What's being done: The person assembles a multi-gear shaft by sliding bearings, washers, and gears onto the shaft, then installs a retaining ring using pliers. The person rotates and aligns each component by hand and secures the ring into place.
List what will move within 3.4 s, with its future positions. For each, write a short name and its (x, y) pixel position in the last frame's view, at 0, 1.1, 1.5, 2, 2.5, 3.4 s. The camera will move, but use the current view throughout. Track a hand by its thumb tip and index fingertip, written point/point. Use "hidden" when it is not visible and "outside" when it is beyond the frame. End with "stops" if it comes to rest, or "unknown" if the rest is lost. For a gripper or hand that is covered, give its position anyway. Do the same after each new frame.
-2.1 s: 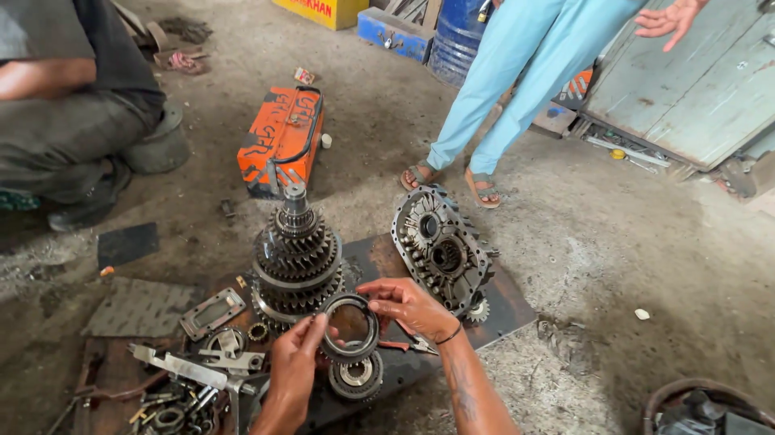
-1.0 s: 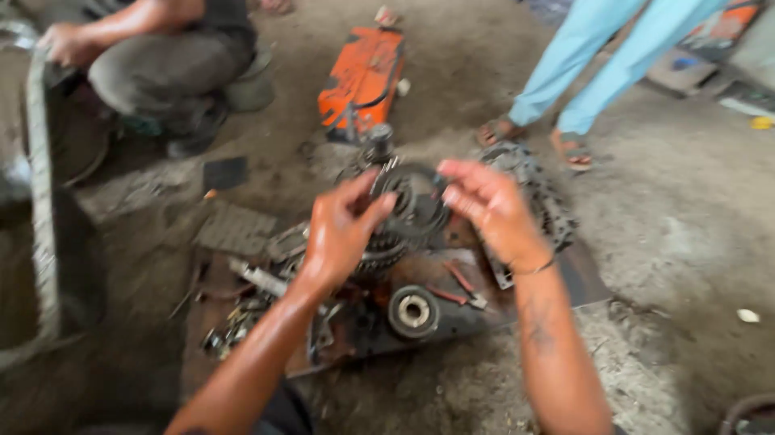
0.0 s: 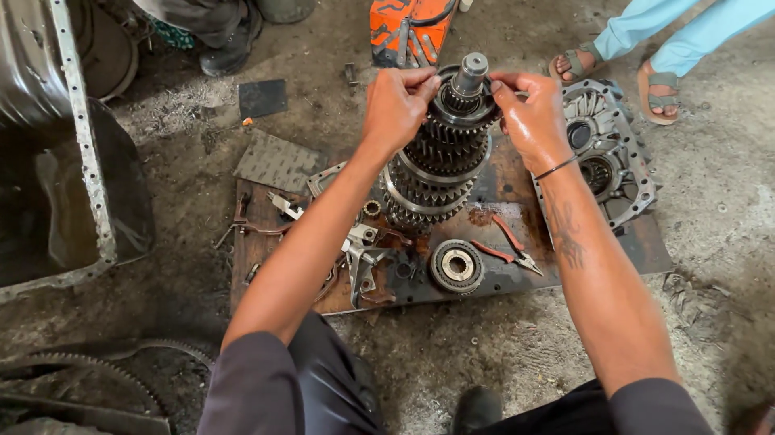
thick toothed gear ring: (464, 99) (464, 82) (465, 98) (457, 101) (450, 105) (430, 120)
left hand: (439, 78)/(438, 70) (464, 121)/(446, 45) (428, 36)/(444, 45) (433, 58)/(449, 61) (427, 66)/(445, 70) (481, 26)/(486, 5)
right hand: (492, 85)/(486, 80) (487, 107)/(498, 60) (525, 47)/(494, 48) (479, 54)/(456, 57) (474, 63)/(454, 65) (441, 72)/(423, 62)

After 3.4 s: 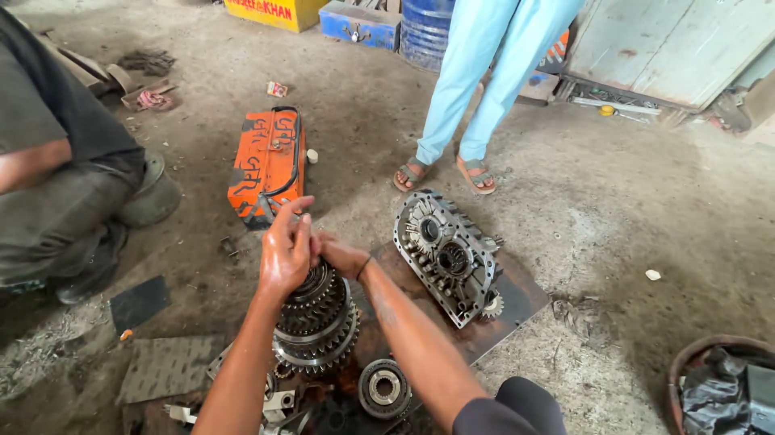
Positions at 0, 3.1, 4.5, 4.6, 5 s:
thick toothed gear ring: (310, 283) hidden (267, 288) stops
thin toothed synchronizer ring: hidden (402, 372) (294, 221) (294, 219) (300, 211)
left hand: (310, 221)/(309, 203) (327, 192)/(329, 207) (256, 219)/(270, 222) (254, 218)/(268, 221) (256, 221)/(271, 214)
right hand: (302, 245)/(285, 242) (400, 365)/(401, 345) (335, 228)/(326, 217) (340, 220)/(332, 205) (345, 211)/(341, 196)

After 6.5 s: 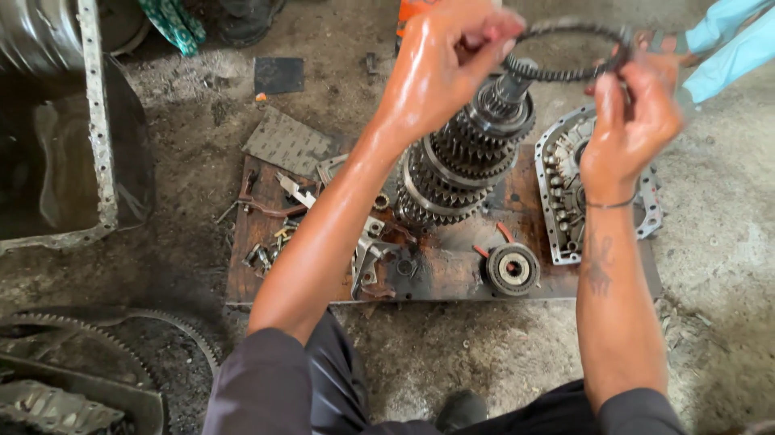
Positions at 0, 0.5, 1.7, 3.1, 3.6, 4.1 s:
thin toothed synchronizer ring: (564, 51) (499, 99) (494, 98) hidden (509, 97) (509, 97)
left hand: (507, 39)/(512, 23) (457, 104)/(461, 94) (494, 146)/(451, 61) unknown
right hand: (606, 80)/(610, 66) (541, 119)/(532, 117) (534, 101)/(518, 86) (518, 275)/(538, 275) (503, 274)/(531, 279) (508, 268)/(534, 264)

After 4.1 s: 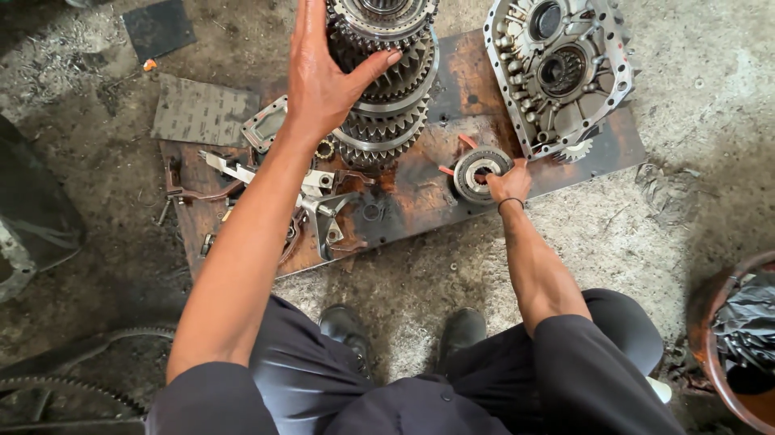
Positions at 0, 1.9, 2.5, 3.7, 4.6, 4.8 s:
round synchronizer hub: (483, 175) (477, 176) (468, 160) (488, 11) outside outside
left hand: (393, 54)/outside (383, 45)/outside (365, 29)/outside (434, 34)/(428, 16) outside outside
right hand: (486, 174)/(513, 161) (486, 177)/(509, 172) (474, 159)/(501, 156) (514, 5)/outside outside outside

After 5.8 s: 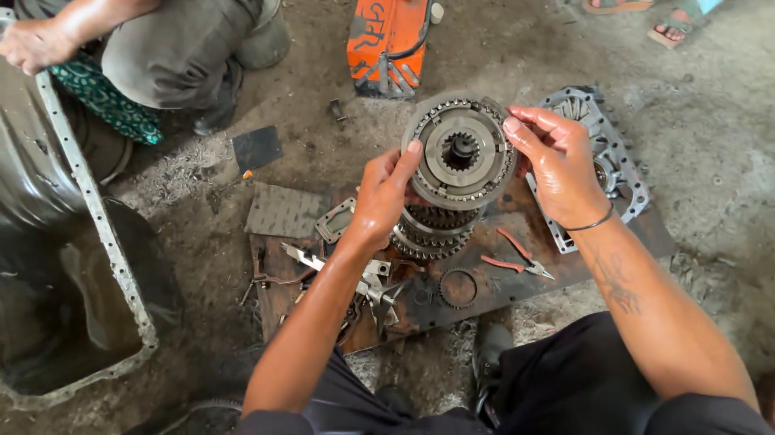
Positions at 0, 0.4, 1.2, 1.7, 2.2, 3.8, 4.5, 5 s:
round synchronizer hub: (460, 151) (458, 155) (453, 163) (451, 169) (458, 149) (466, 118) (448, 95) (447, 89)
left hand: (413, 145)/(432, 162) (417, 160)/(432, 184) (419, 172)/(428, 204) (413, 163)/(413, 184) (423, 142)/(423, 154) (411, 93)/(411, 111) (408, 73)/(418, 68) (405, 61)/(408, 79)
right hand: (512, 127)/(504, 118) (495, 121)/(487, 113) (479, 123)/(472, 120) (484, 142)/(481, 146) (497, 134)/(497, 143) (496, 94)/(489, 102) (487, 66)/(471, 63) (488, 62)/(480, 69)

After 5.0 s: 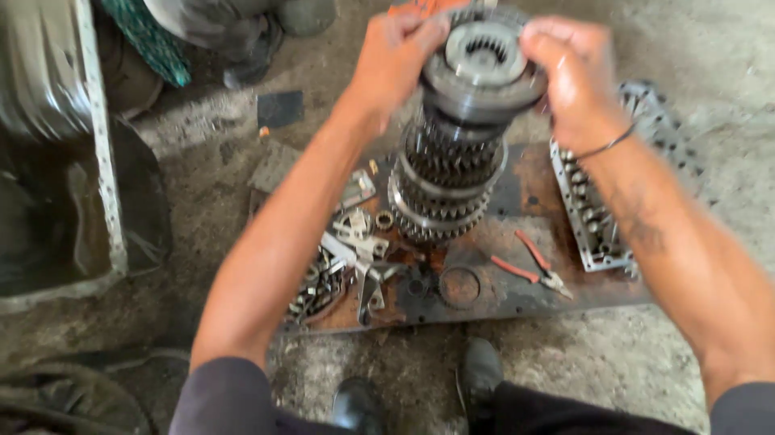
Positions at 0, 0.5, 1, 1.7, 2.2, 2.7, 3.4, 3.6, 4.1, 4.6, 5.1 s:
round synchronizer hub: (483, 58) (485, 72) (491, 80) (493, 93) (554, 84) (523, 89) (466, 97) (464, 105) (467, 112) (464, 107) (460, 102)
left hand: (443, 20)/(445, 42) (445, 40)/(438, 50) (449, 49)/(442, 68) (449, 62)/(435, 81) (435, 89)/(440, 102) (492, 128)/(440, 43) (462, 162)/(416, 73) (460, 157)/(416, 84) (462, 152)/(416, 83) (458, 155)/(416, 86) (454, 155)/(415, 84)
right hand: (531, 32)/(523, 41) (526, 42)/(526, 56) (522, 48)/(523, 58) (529, 58)/(531, 72) (627, 73)/(604, 73) unknown

